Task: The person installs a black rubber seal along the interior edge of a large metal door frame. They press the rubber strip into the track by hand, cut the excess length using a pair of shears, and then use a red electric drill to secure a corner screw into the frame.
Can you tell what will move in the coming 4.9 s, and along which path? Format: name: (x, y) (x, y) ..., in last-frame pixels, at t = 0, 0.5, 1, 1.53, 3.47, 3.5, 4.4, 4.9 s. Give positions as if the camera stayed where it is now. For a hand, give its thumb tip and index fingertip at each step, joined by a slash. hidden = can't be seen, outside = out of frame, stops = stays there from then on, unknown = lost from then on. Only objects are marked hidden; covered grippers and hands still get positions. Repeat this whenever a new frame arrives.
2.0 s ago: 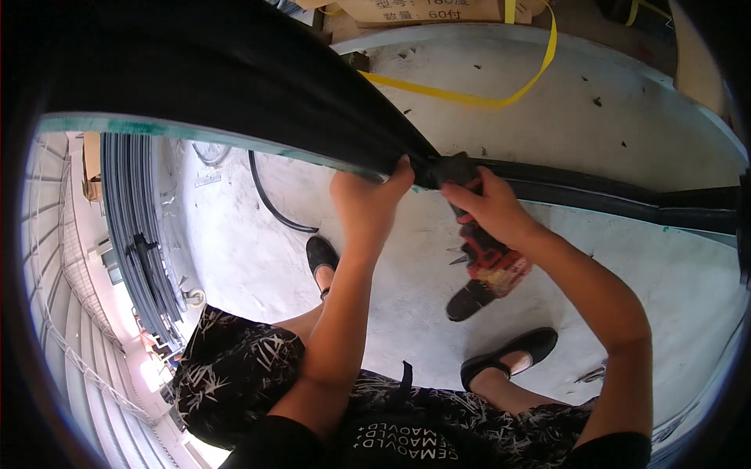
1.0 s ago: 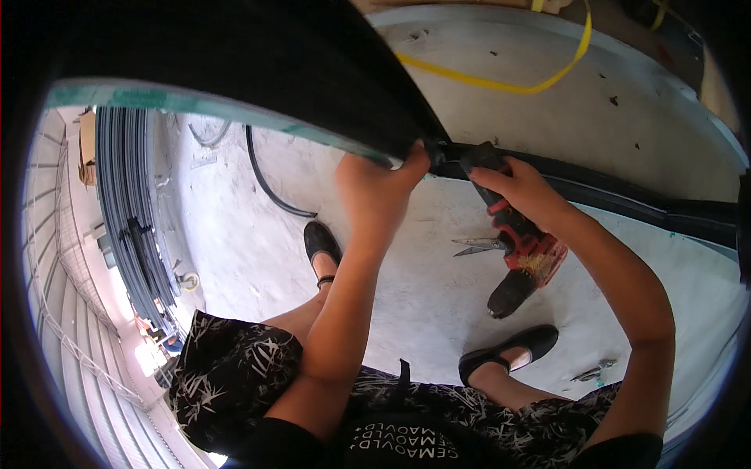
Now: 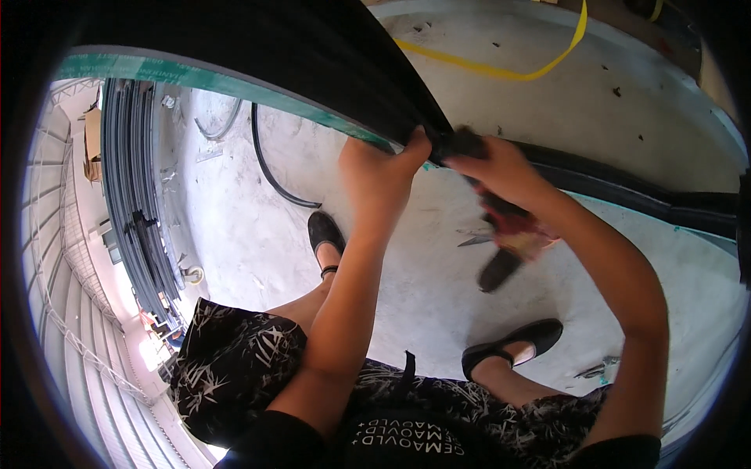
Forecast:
red and black cordless drill: (507, 223) (501, 225) (501, 224) (540, 244) (493, 210) (498, 206) (531, 209) (488, 207)
left hand: (413, 134)/(397, 128) (414, 133)/(400, 128) (416, 133)/(398, 125) (418, 129)/(393, 118) (398, 134)/(385, 124) (395, 136)/(382, 124) (403, 142)/(384, 128) (407, 137)/(386, 121)
right hand: (448, 165)/(464, 170) (451, 164)/(471, 171) (445, 166)/(470, 159) (556, 173)/(560, 188) (455, 225)/(454, 206) (461, 224)/(459, 205) (482, 222)/(479, 198) (453, 214)/(449, 201)

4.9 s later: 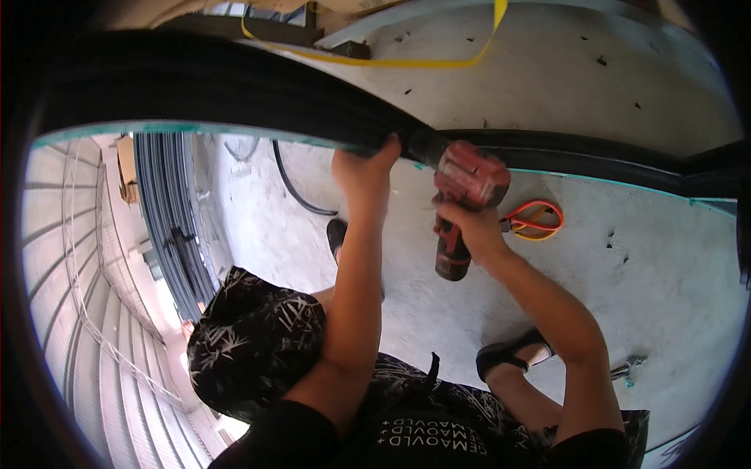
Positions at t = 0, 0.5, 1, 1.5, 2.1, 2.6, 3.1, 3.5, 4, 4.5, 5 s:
red and black cordless drill: (466, 191) (490, 196) (475, 195) (509, 191) (488, 190) (468, 187) (476, 150) (485, 231) (489, 241) stops
left hand: (397, 141)/(378, 129) (389, 142)/(372, 129) (392, 140)/(377, 128) (281, 125)/(274, 109) (95, 129)/(142, 33) (95, 137)/(140, 51) (99, 130)/(139, 43) (323, 113)/(291, 105) (366, 135)/(331, 128) (352, 150)/(319, 146) (354, 148)/(322, 142)
right hand: (447, 205)/(446, 194) (453, 212)/(454, 202) (451, 206)/(455, 201) (484, 217)/(482, 189) (465, 210)/(462, 189) (447, 201)/(444, 185) (459, 189)/(453, 161) (504, 233)/(494, 208) (414, 153)/(412, 106) (372, 153)/(358, 116) (366, 147)/(355, 116)

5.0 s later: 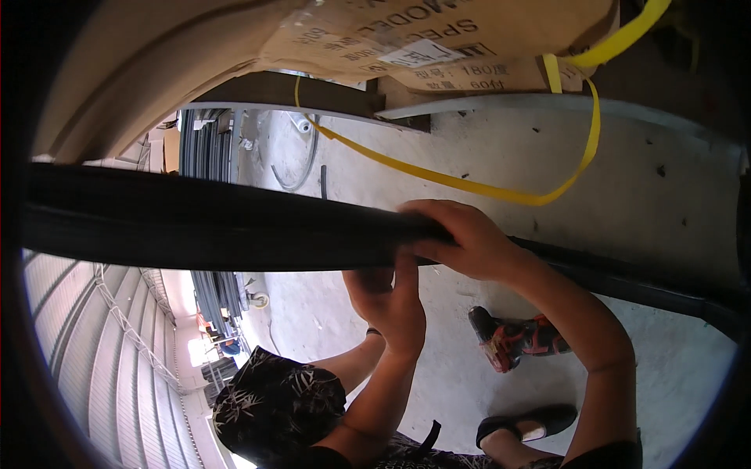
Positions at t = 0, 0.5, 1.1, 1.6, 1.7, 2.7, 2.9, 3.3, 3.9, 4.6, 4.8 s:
left hand: (400, 251)/(369, 238) (392, 253)/(354, 247) (391, 249)/(349, 243) (387, 244)/(339, 240) (387, 241)/(336, 236) (431, 240)/(398, 237) (434, 242)/(404, 239) (434, 240)/(405, 240) (446, 243)/(416, 241) (455, 245)/(422, 233) (457, 242)/(425, 232)
right hand: (412, 249)/(406, 211) (405, 253)/(390, 212) (394, 253)/(378, 204) (391, 252)/(377, 202) (393, 250)/(377, 200) (437, 243)/(428, 214) (442, 244)/(432, 218) (447, 244)/(436, 218) (452, 247)/(440, 222) (478, 239)/(466, 208) (480, 231)/(474, 204)

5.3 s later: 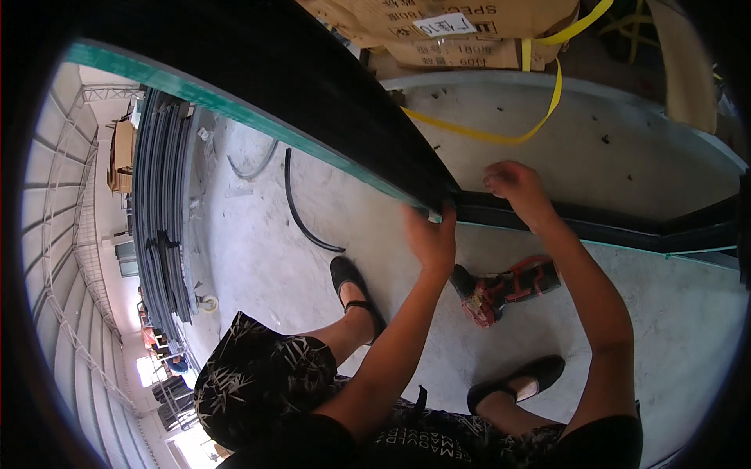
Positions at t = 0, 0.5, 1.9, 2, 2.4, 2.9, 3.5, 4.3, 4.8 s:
red and black cordless drill: (495, 290) (495, 290) (486, 333) (491, 334) stops
shears with red and yellow handles: hidden hidden (515, 277) (515, 277) (512, 276) (514, 274) (514, 275) (586, 257) (588, 271)
left hand: (449, 204)/(422, 193) (454, 212)/(434, 201) (454, 213)/(435, 197) (453, 216)/(436, 197) (460, 243)/(461, 222) (478, 207)/(477, 208) (456, 202)/(457, 207) (571, 294)/(572, 296) (562, 292)/(559, 292)
right hand: (488, 181)/(484, 173) (487, 178)/(486, 171) (499, 328)/(489, 315) (510, 322)/(503, 309) (532, 283)/(522, 266) (535, 285)/(522, 265) (533, 283)/(524, 267) (579, 291)/(579, 263) (590, 295)/(580, 286)

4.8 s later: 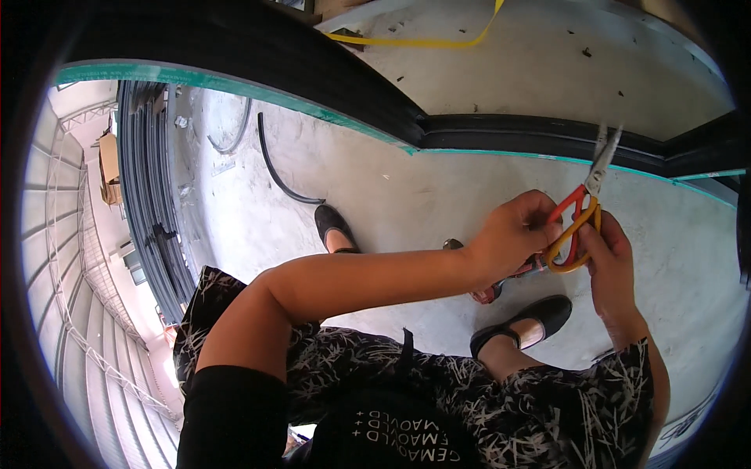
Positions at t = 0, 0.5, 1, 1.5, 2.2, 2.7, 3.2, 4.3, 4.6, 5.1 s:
shears with red and yellow handles: (588, 191) (608, 238) (583, 209) (488, 235) (564, 307) (492, 171) (473, 139) (481, 122) (472, 130) (478, 134)
left hand: (560, 218)/(556, 219) (548, 189)/(543, 213) (518, 189)/(517, 195) (369, 215)/(359, 210) (430, 130)/(410, 121) (412, 146)/(404, 134) (391, 166)/(392, 165) (391, 193)/(395, 192) stops
right hand: (594, 222)/(581, 212) (627, 250)/(611, 244) (600, 245)/(558, 193) (477, 259)/(460, 233) (550, 329)/(562, 302) (505, 193)/(505, 167) (501, 145)/(495, 128) (508, 120)/(505, 111) (497, 124)/(492, 114) (502, 132)/(495, 119)

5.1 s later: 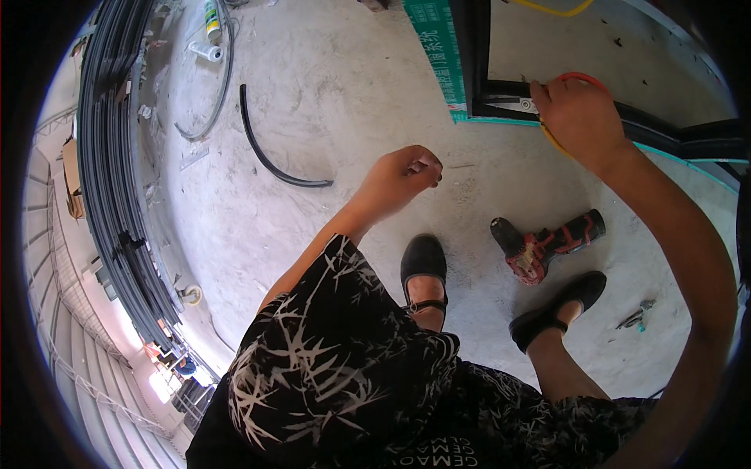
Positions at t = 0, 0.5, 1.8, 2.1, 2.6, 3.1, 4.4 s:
shears with red and yellow handles: (536, 107) (541, 103) (560, 133) (545, 118) (537, 122) (547, 102) (547, 110)
right hand: (555, 106)/(548, 93) (555, 110)/(557, 102) (557, 149)/(568, 130) (556, 129)/(556, 116) (554, 117)/(553, 113) (567, 111)/(566, 108) (568, 116)/(566, 111)

